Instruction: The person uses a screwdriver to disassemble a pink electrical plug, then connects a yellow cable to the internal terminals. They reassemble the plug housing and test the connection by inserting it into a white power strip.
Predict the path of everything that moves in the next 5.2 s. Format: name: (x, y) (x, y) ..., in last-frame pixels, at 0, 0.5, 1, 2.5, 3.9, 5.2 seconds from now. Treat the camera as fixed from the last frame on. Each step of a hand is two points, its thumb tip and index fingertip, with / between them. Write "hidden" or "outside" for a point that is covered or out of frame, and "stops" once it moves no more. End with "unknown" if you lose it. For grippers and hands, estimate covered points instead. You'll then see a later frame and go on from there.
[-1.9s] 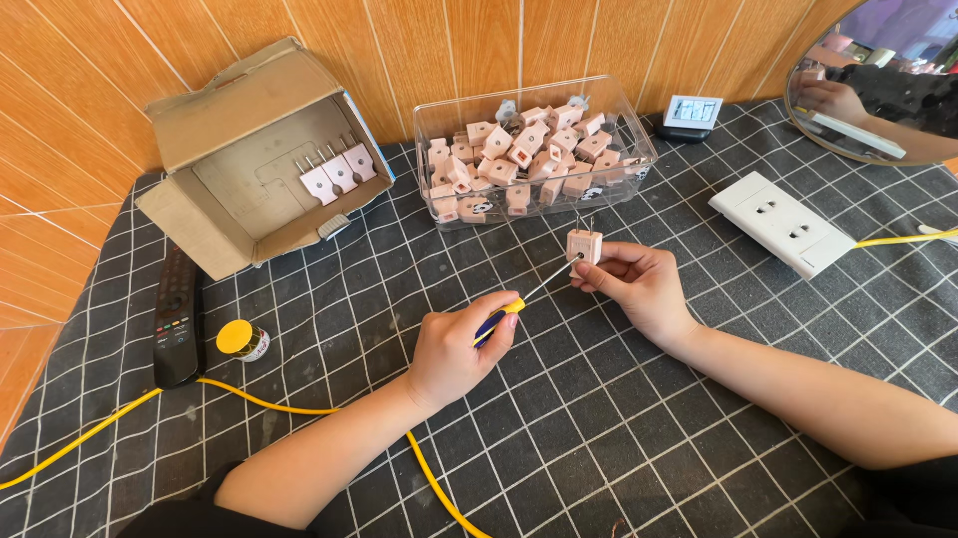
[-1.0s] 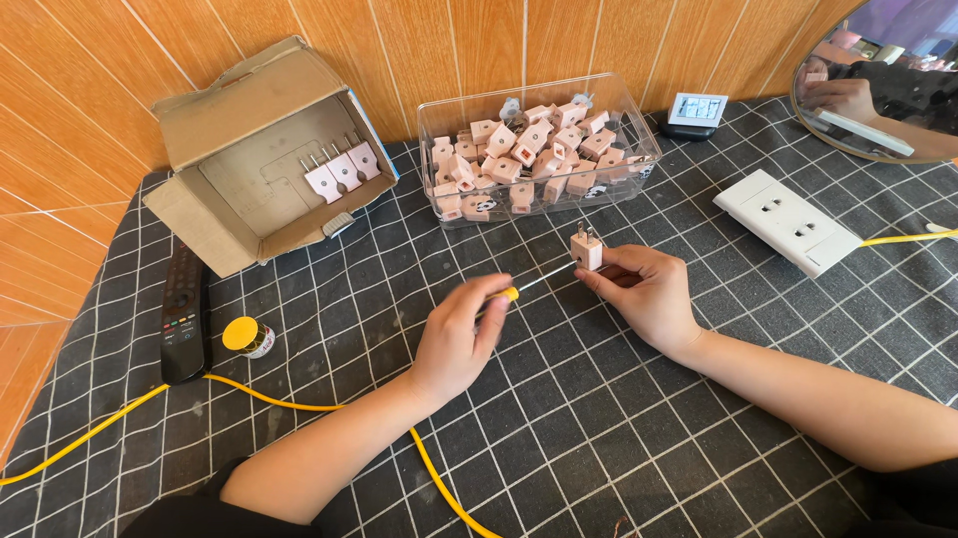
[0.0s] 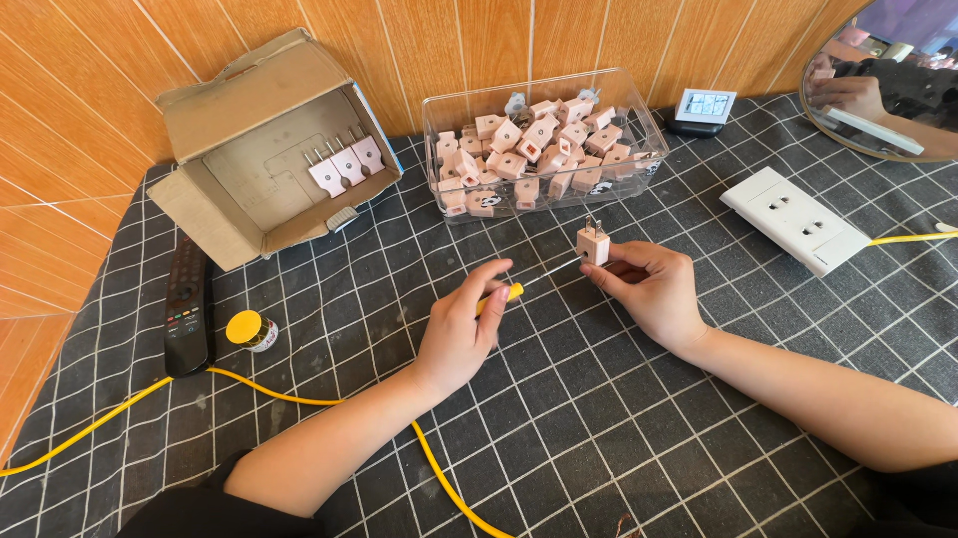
yellow and blue screwdriver: (515, 290) (516, 289) (518, 286) (520, 283) (523, 292) (535, 298)
left hand: (499, 293)/(505, 266) (506, 294)/(510, 262) (508, 294)/(524, 279) (506, 292)/(521, 286) (513, 295)/(530, 295) (516, 302)/(543, 312)
right hand: (585, 267)/(591, 249) (585, 268)/(589, 249) (586, 269)/(591, 248) (589, 268)/(593, 248) (588, 264)/(585, 236) (591, 291)/(599, 254)

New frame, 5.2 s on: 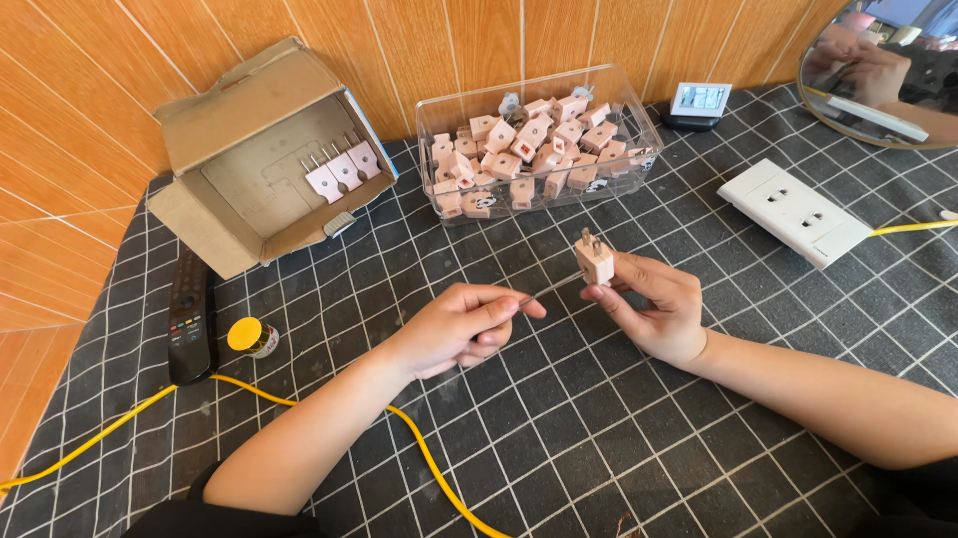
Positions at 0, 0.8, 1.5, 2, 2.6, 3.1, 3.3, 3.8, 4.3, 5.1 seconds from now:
yellow and blue screwdriver: (528, 300) (528, 306) (528, 301) (529, 300) (509, 289) (492, 296) stops
pink electrical plug: (594, 262) (592, 261) (588, 259) (574, 265) (570, 285) (511, 297) (367, 181) (305, 187) (304, 196) (294, 195)
left hand: (513, 304)/(541, 313) (524, 313)/(552, 331) (526, 310)/(555, 322) (509, 318)/(523, 291) (523, 313)/(523, 272) (522, 322)/(503, 271) (372, 182)/(374, 162) (298, 189)/(291, 177) (285, 199)/(270, 181) (470, 152)/(467, 154)
right hand: (589, 291)/(595, 253) (590, 289)/(597, 248) (596, 285)/(596, 243) (585, 290)/(583, 255) (595, 274)/(568, 288) (561, 329)/(539, 321) (556, 340)/(534, 330) (555, 342)/(541, 341) stops

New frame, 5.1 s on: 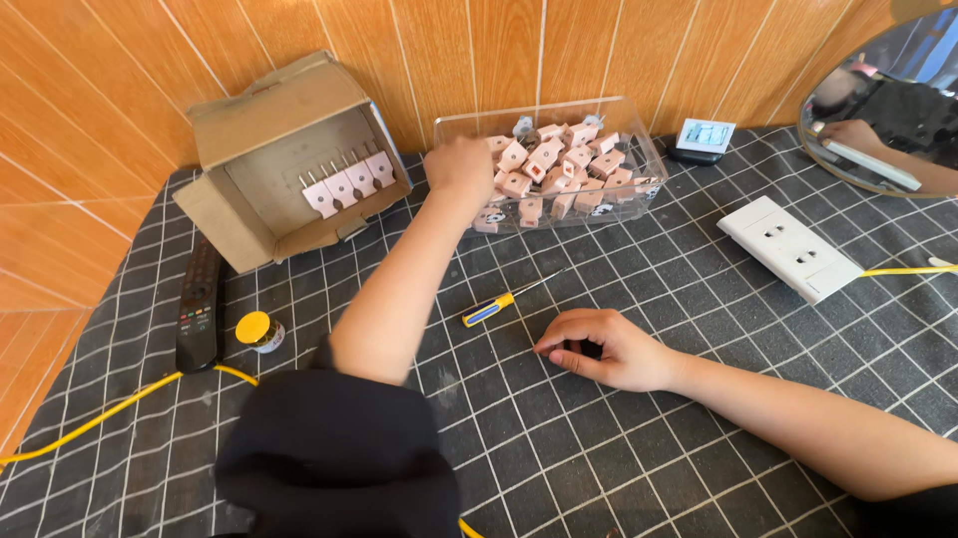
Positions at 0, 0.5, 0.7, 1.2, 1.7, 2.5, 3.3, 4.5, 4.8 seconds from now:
pink electrical plug: hidden (553, 335) (577, 302) (588, 281) (585, 284) (579, 280) (588, 277) stops
left hand: (484, 168)/(480, 170) (549, 358)/(557, 312) (514, 328)/(529, 302) (487, 296)/(504, 279) (522, 318)/(525, 291) (510, 309)/(515, 290) (503, 303)/(506, 284) (496, 306)/(502, 289) (495, 306)/(501, 289)
right hand: (547, 352)/(536, 353) (549, 349)/(539, 337) (575, 300)/(562, 287) (588, 274)/(571, 262) (589, 278)/(570, 261) (592, 283)/(570, 260) (600, 276)/(574, 257) (606, 275)/(585, 254) (599, 277)/(584, 252)

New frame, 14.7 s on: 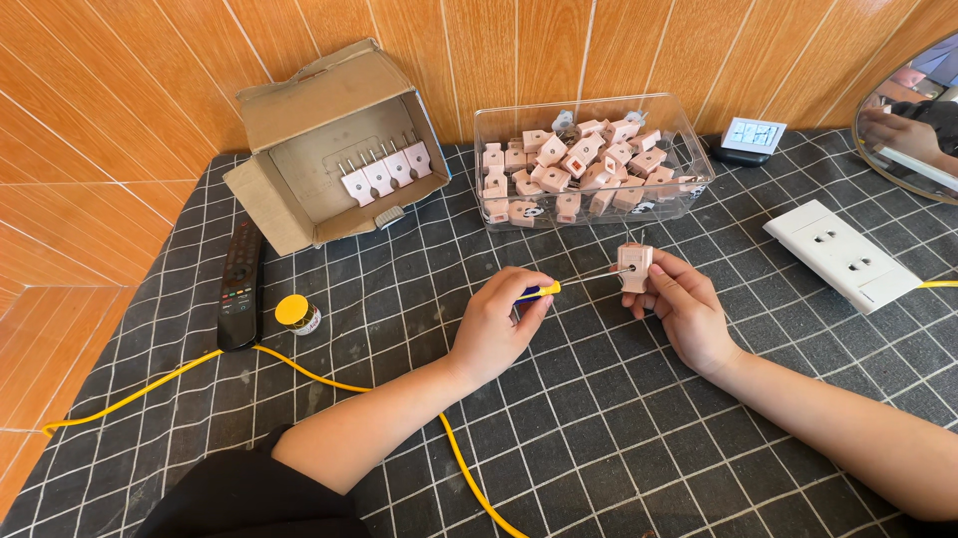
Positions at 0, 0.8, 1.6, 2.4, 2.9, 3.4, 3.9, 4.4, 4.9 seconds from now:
yellow and blue screwdriver: (554, 287) (553, 285) (549, 289) (550, 288) (551, 285) (550, 288) (554, 289) (537, 261) (531, 262)
pink electrical plug: (633, 267) (638, 267) (635, 269) (634, 267) (636, 266) (637, 265) (638, 263) (635, 270) (609, 303)
pink plug cover half: hidden hidden hidden hidden hidden hidden (621, 263) (576, 259) (576, 259)
left hand: (547, 294)/(551, 283) (540, 286)/(551, 277) (532, 282)/(546, 284) (545, 289)/(549, 279) (542, 291)/(550, 274) (538, 281)/(542, 273) (551, 290)/(554, 280) (528, 280)/(534, 255) (527, 304)/(537, 274)
right hand: (653, 268)/(627, 245) (649, 275)/(632, 252) (645, 275)/(627, 257) (644, 274)/(625, 257) (647, 270)/(629, 252) (645, 267)/(634, 248) (634, 271)/(635, 252) (642, 275)/(631, 245) (617, 301)/(616, 263)

